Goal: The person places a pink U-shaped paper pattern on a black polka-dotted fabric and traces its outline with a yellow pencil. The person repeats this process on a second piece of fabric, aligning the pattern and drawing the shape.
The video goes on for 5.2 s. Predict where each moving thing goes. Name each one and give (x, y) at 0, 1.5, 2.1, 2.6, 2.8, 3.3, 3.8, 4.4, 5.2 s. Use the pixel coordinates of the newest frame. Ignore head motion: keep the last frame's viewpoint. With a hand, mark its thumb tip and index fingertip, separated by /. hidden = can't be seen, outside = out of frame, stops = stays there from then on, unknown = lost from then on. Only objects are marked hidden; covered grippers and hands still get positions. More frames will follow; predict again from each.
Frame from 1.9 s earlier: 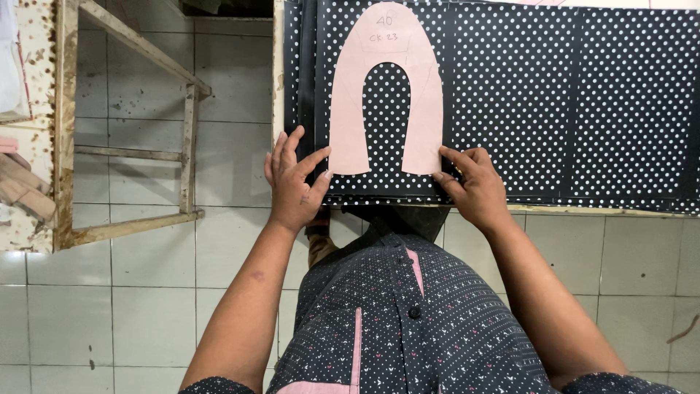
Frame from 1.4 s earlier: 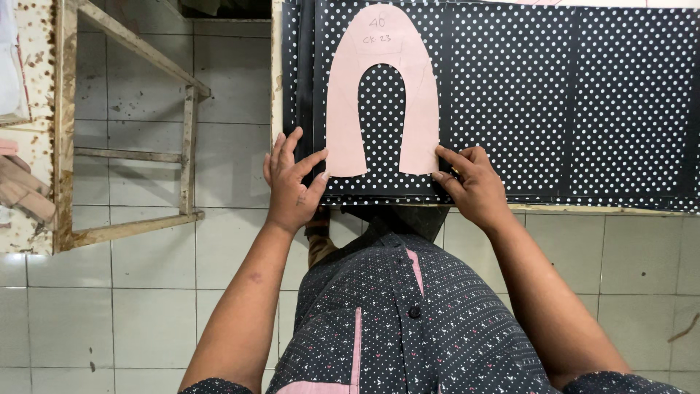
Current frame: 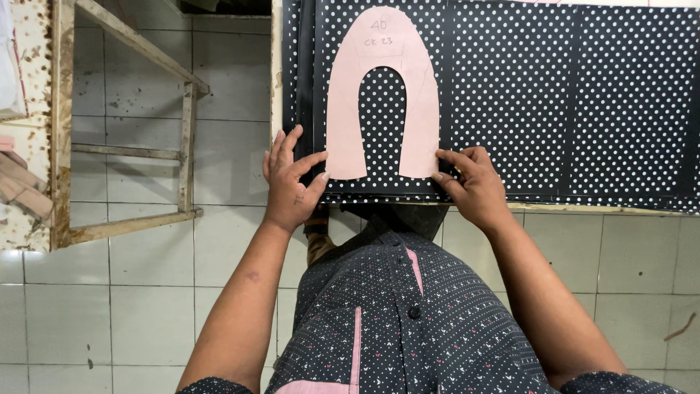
pink U-shaped paper pattern: (382, 54) (385, 55) (384, 56) (387, 56) (386, 55) (385, 39) (353, 142) (386, 147) (386, 142)
thin yellow pencil: hidden hidden (454, 175) (458, 176) hidden hidden hidden hidden (447, 148)
left hand: (328, 177)/(328, 160) (334, 181)/(329, 157) (332, 179)/(329, 157) (335, 180)/(330, 157) (336, 183)/(330, 158) (338, 176)/(325, 149) (331, 133)/(329, 117) (348, 162)/(334, 147) (352, 165)/(337, 124)
right hand: (436, 177)/(440, 155) (430, 185)/(446, 150) (429, 185)/(441, 155) (431, 186)/(445, 158) (432, 178)/(445, 157) (452, 142)/(453, 133) (515, 88)/(533, 56) (428, 154)/(429, 150) (429, 154)/(439, 123)

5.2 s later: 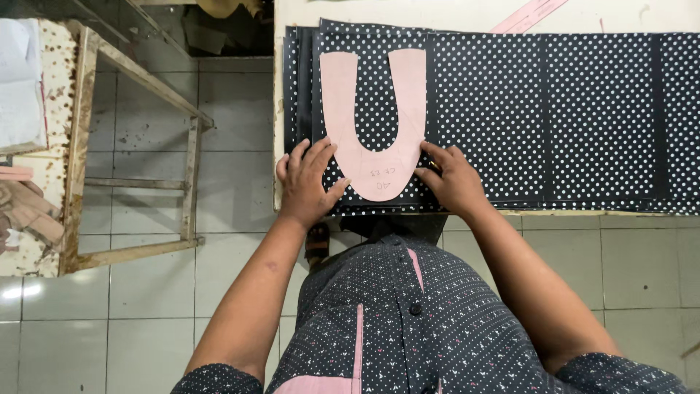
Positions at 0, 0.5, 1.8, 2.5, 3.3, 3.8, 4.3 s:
thin yellow pencil: (433, 165) hidden hidden hidden hidden hidden (438, 71)
left hand: (346, 184)/(332, 148) (349, 184)/(325, 143) (348, 182)/(330, 150) (343, 186)/(325, 153) (342, 186)/(323, 151) (346, 189)/(324, 152) (348, 192)/(331, 166)
right hand: (417, 171)/(425, 144) (419, 169)/(428, 140) (415, 169)/(426, 140) (412, 170)/(421, 143) (413, 170)/(421, 144) (412, 172)/(422, 145) (420, 89)/(431, 58)

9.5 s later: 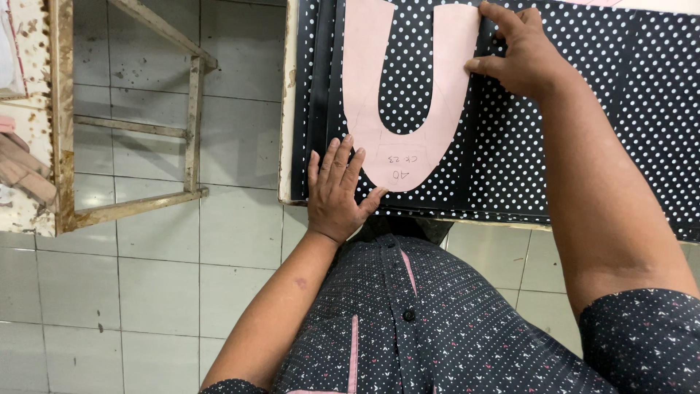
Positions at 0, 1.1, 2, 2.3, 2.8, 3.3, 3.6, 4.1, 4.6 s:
pink U-shaped paper pattern: (400, 147) (399, 148) (400, 148) (400, 147) (400, 149) (399, 148) (399, 148) (404, 139) (409, 117)
thin yellow pencil: hidden hidden hidden hidden hidden (505, 37) (476, 60) (425, 99) (372, 139)
left hand: (384, 191)/(362, 152) (383, 192)/(360, 153) (383, 192)/(369, 156) (384, 192)/(370, 157) (384, 194)/(370, 159) (384, 193)/(370, 158) (384, 191)/(371, 157) (383, 166)/(376, 151) (427, 170)/(425, 150)
right hand: (470, 69)/(485, 6) (469, 71)/(482, 8) (470, 71)/(484, 9) (469, 70)/(483, 9) (469, 72)/(480, 12) (482, 75)/(496, 2) (469, 73)/(491, 6) (458, 57)/(495, 10) (369, 141)/(368, 139)

